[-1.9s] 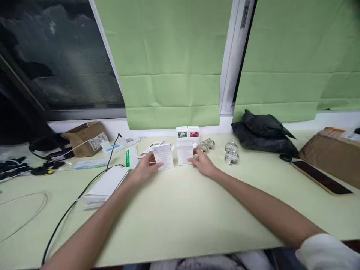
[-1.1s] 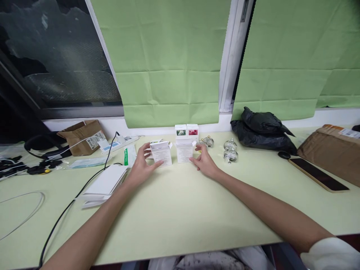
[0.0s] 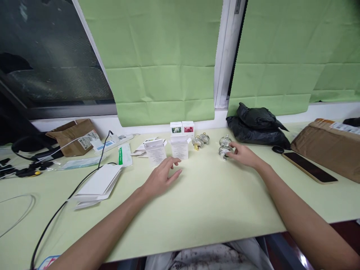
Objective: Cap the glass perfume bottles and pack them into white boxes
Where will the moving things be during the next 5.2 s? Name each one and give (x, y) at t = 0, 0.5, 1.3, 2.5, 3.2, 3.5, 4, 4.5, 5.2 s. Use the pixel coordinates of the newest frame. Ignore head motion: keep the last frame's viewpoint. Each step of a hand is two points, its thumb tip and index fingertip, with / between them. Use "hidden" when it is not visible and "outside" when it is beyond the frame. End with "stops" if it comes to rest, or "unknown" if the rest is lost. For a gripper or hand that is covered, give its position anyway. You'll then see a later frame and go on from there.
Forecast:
round glass perfume bottle: (225, 152) (225, 152) (225, 146) (196, 169) (196, 168) (196, 169) stops
small silver spray top: hidden hidden (224, 157) hidden (224, 154) (217, 155) (197, 160) (195, 163) (195, 165)
left hand: (179, 171)/(181, 163) (179, 171)/(181, 164) (179, 172)/(182, 168) (189, 173)/(191, 168) (189, 174)/(190, 168) (191, 176)/(190, 168) (191, 175)/(191, 171) stops
right hand: (227, 153)/(227, 150) (227, 152)/(228, 150) (228, 147)/(227, 142) (209, 161)/(209, 157) (228, 160)/(230, 161) (219, 157)/(220, 157) (200, 163)/(198, 161) (198, 163)/(195, 164) (198, 164)/(194, 166)

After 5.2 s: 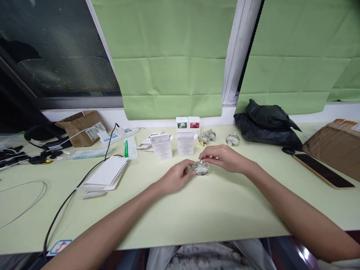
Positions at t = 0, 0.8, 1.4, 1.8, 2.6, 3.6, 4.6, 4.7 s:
left hand: (196, 172)/(196, 168) (197, 173)/(197, 169) (196, 173)/(196, 168) (196, 173)/(197, 169) (197, 174)/(197, 169) (197, 173)/(197, 168) (200, 179)/(192, 175) (200, 179)/(192, 175)
right hand: (205, 161)/(200, 163) (204, 159)/(203, 164) (205, 159)/(204, 166) (205, 159)/(208, 166) stops

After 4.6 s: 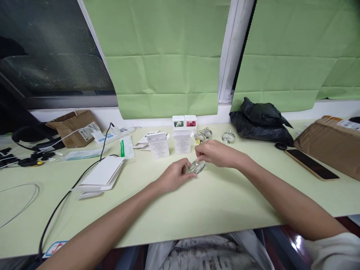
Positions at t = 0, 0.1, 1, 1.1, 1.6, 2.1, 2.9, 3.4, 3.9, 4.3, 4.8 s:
left hand: (197, 176)/(189, 172) (197, 176)/(189, 173) (196, 173)/(192, 170) (196, 173)/(192, 170) (196, 173)/(193, 170) (195, 170)/(196, 166) (195, 170)/(195, 166) (197, 172)/(194, 169) (196, 171)/(195, 168) (196, 171)/(195, 167) (197, 174)/(191, 171)

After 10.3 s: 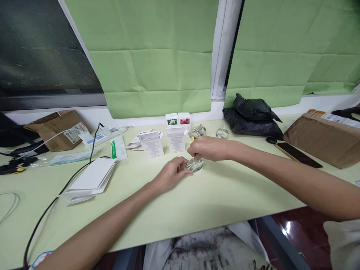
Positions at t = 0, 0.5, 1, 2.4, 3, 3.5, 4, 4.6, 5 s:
left hand: (193, 172)/(189, 168) (193, 172)/(189, 168) (193, 172)/(189, 168) (192, 171)/(190, 166) (191, 169)/(191, 163) (191, 170)/(190, 164) (188, 167)/(188, 161) stops
right hand: (198, 155)/(203, 158) (196, 158)/(200, 158) (198, 157)/(202, 158) (196, 159)/(201, 160) (195, 161)/(197, 158) (199, 157)/(199, 158) (203, 149)/(201, 149) (207, 141)/(217, 153) (199, 152)/(196, 150)

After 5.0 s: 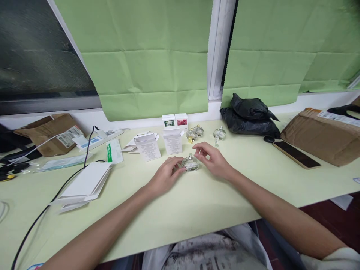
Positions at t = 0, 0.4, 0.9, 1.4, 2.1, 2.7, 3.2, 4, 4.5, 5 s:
small clear bottle cap: hidden hidden hidden hidden hidden (218, 142) (209, 143) (189, 156) stops
right hand: (197, 154)/(194, 151) (192, 156)/(189, 152) (193, 156)/(190, 153) (192, 157)/(190, 151) (221, 137)/(221, 138) (219, 140)/(217, 141) (208, 145)/(210, 143) (193, 157)/(187, 155) (194, 158)/(189, 157) (195, 157)/(189, 157)

